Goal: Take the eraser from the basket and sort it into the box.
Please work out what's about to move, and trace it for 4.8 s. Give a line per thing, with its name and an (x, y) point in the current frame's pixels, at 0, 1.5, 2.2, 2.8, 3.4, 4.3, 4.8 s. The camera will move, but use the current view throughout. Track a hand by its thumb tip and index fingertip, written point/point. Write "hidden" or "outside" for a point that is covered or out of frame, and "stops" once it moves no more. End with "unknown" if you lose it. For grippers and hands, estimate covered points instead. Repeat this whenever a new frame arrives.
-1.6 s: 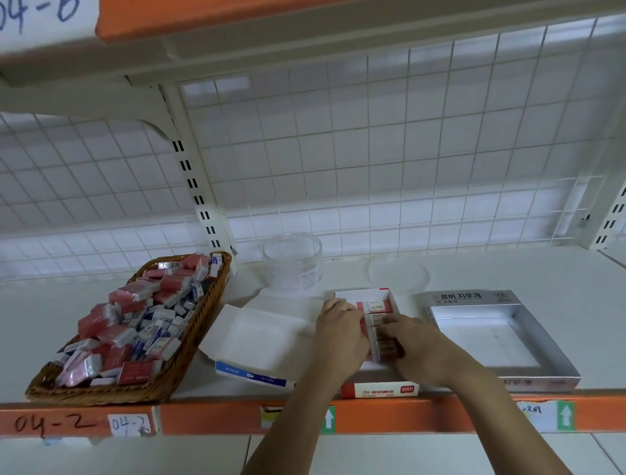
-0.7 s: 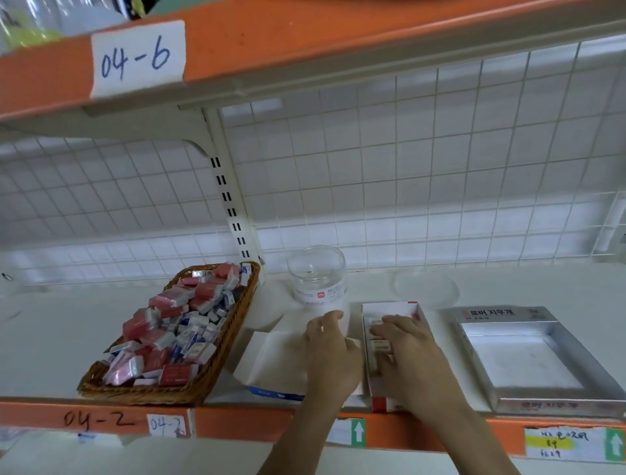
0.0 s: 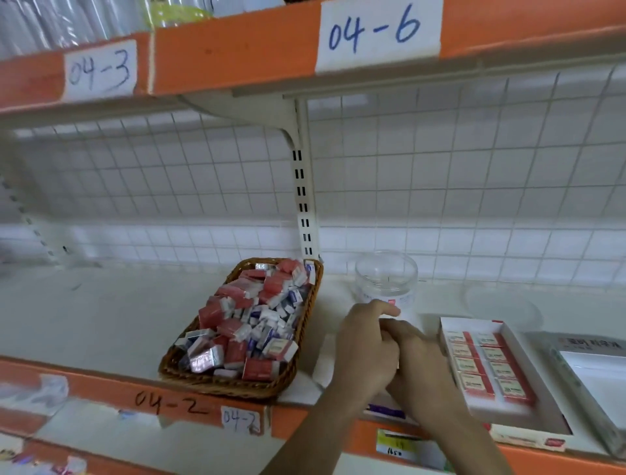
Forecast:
red and white eraser: hidden (352, 319) (480, 365) (490, 400) (490, 402) (480, 401) (480, 401)
red and white eraser: hidden (391, 321) (526, 367) (515, 400) (514, 404) stops
left hand: (379, 331)/(402, 306) (357, 309)/(367, 280) (487, 375)/(496, 353) (485, 388)/(480, 367) (481, 391)/(477, 386) (462, 345)/(467, 340) (321, 321)/(321, 314)
right hand: (383, 362)/(367, 332) (394, 331)/(385, 300) (518, 377)/(526, 356) (514, 398)/(504, 369) (509, 394)/(499, 386) (476, 361)/(461, 346) (327, 361)/(314, 338)

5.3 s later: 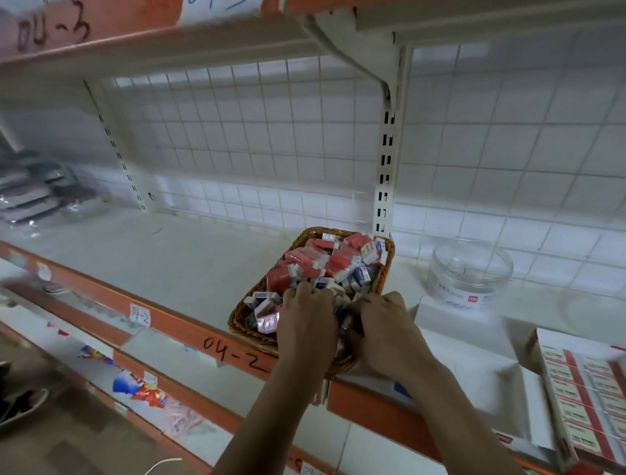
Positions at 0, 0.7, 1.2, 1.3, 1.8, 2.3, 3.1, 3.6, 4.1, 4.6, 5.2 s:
white eraser with blue stripe: hidden (401, 292) (434, 347) (433, 349) stops
white eraser with blue stripe: hidden (445, 308) (480, 356) (479, 365) (475, 376) (474, 363) (464, 362) (457, 361) stops
white eraser with blue stripe: hidden hidden hidden hidden hidden hidden hidden hidden (337, 299) (393, 298) (436, 365)
white eraser with blue stripe: hidden hidden hidden hidden hidden hidden hidden hidden hidden (420, 309) (508, 370)
left hand: (334, 297)/(331, 292) (397, 287)/(408, 261) (432, 336)/(447, 325) (430, 340)/(438, 326) (428, 337)/(428, 327) (413, 331)/(413, 329) (410, 330)/(421, 326) (337, 288)/(339, 284) (349, 300)/(347, 284) (393, 305)/(406, 285) (424, 352)/(440, 356)
right hand: (349, 315)/(344, 303) (436, 317)/(433, 300) (470, 359)/(466, 348) (471, 360)/(461, 346) (468, 366)/(462, 356) (471, 354)/(470, 339) (448, 341)/(440, 333) (346, 311)/(336, 288) (348, 310)/(344, 306) (407, 313)/(409, 288) (507, 369)/(493, 345)

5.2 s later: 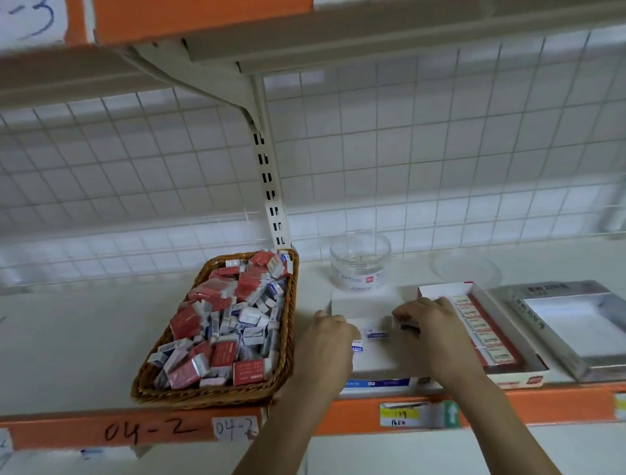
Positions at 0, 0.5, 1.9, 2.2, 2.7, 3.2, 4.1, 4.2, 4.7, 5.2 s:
red and white eraser: hidden hidden hidden hidden hidden hidden hidden hidden (259, 331) (311, 278)
small pale blue eraser: hidden hidden hidden hidden hidden hidden hidden hidden (288, 313) (364, 253)
left hand: (345, 340)/(358, 338) (343, 335)/(349, 334) (338, 324)/(350, 311) (265, 315)/(278, 298) (249, 317)/(253, 297) (246, 316)/(248, 295) (264, 370)/(267, 355) (266, 369)/(269, 353) (268, 329)/(272, 307) (315, 274)/(315, 258)
right hand: (407, 327)/(393, 312) (404, 322)/(390, 316) (374, 323)/(359, 317) (307, 330)/(296, 324) (268, 333)/(274, 317) (269, 325)/(272, 316) (274, 329)/(266, 311) (275, 330)/(264, 313) (288, 318)/(287, 303) (364, 253)/(367, 250)

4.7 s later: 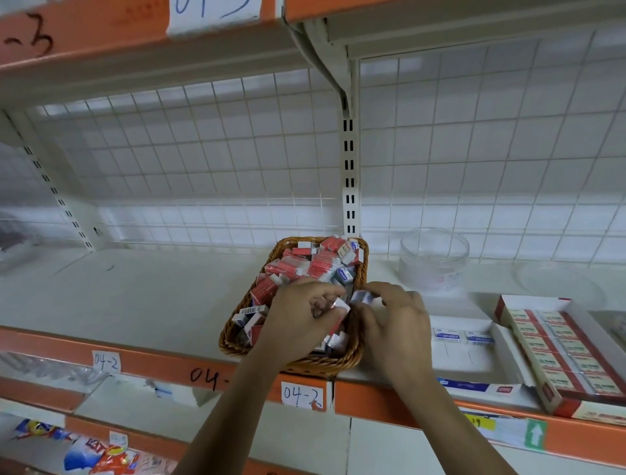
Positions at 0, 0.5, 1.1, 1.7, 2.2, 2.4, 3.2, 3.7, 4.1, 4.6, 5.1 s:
red and white eraser: (338, 309) (391, 268) (434, 270) (553, 305) (578, 388) (578, 390) hidden hidden (564, 381) stops
small pale blue eraser: (362, 298) (446, 250) hidden hidden hidden hidden hidden hidden hidden hidden hidden
left hand: (342, 310)/(348, 290) (395, 264)/(396, 248) (438, 276)/(430, 255) (545, 304)/(545, 281) (522, 325)/(534, 321) (522, 326)/(534, 324) (524, 328)/(532, 326) (477, 308)/(484, 292) (364, 297)/(369, 281) (282, 290)/(265, 267) (292, 302)/(284, 278)
right hand: (361, 303)/(361, 288) (447, 249)/(449, 247) (465, 268)/(448, 253) (550, 313)/(550, 295) (584, 388)/(567, 378) (581, 383)/(564, 383) (561, 384)/(565, 392) (492, 321)/(480, 319) (379, 316)/(371, 306) (313, 321)/(313, 310) (327, 307)/(325, 274)

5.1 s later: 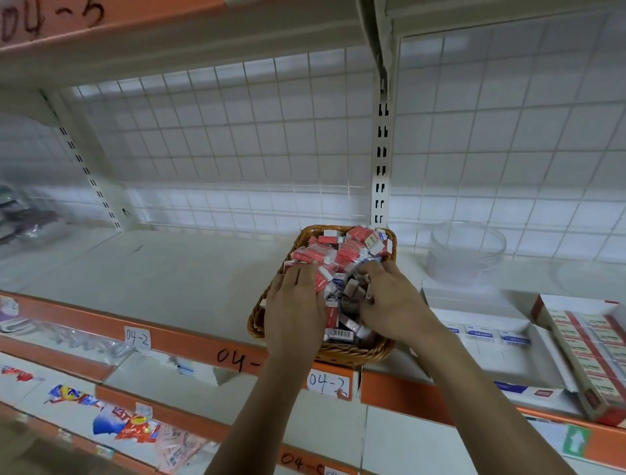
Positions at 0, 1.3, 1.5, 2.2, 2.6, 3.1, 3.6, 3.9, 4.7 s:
red and white eraser: hidden (442, 263) (453, 259) (544, 283) outside outside hidden hidden outside
left hand: (320, 290)/(312, 266) (449, 263)/(445, 239) (460, 267)/(458, 247) (547, 291)/(541, 261) (610, 346)/(610, 316) (609, 348)/(606, 327) (606, 346)/(607, 328) (605, 349)/(608, 331) (469, 308)/(479, 294)
right hand: (356, 297)/(354, 264) (489, 235)/(492, 232) (489, 240)/(493, 230) (554, 290)/(543, 269) outside outside outside outside (490, 304)/(474, 293)

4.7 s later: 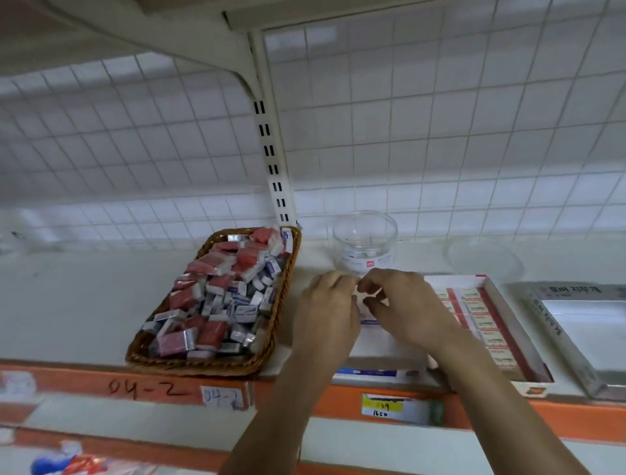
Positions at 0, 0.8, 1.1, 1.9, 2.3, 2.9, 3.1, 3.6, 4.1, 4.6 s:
red and white eraser: hidden hidden hidden (234, 278) (266, 271) (326, 248) (344, 249) (419, 271) (445, 286) (439, 289)
small white eraser: hidden hidden hidden (259, 286) (309, 258) hidden hidden hidden hidden hidden
left hand: (350, 302)/(359, 286) (232, 281)/(212, 254) (225, 278)/(215, 262) (216, 264)/(226, 262) (282, 262)/(273, 256) (334, 252)/(329, 232) (346, 252)/(345, 225) (419, 276)/(413, 226) (412, 284)/(421, 291) (414, 283)/(422, 284)
right hand: (366, 295)/(354, 286) (254, 299)/(247, 280) (258, 288)/(246, 281) (267, 290)/(259, 282) (309, 261)/(309, 257) (372, 242)/(372, 225) (378, 250)/(366, 231) (438, 289)/(412, 252) (457, 293)/(444, 279) (454, 291)/(444, 285)

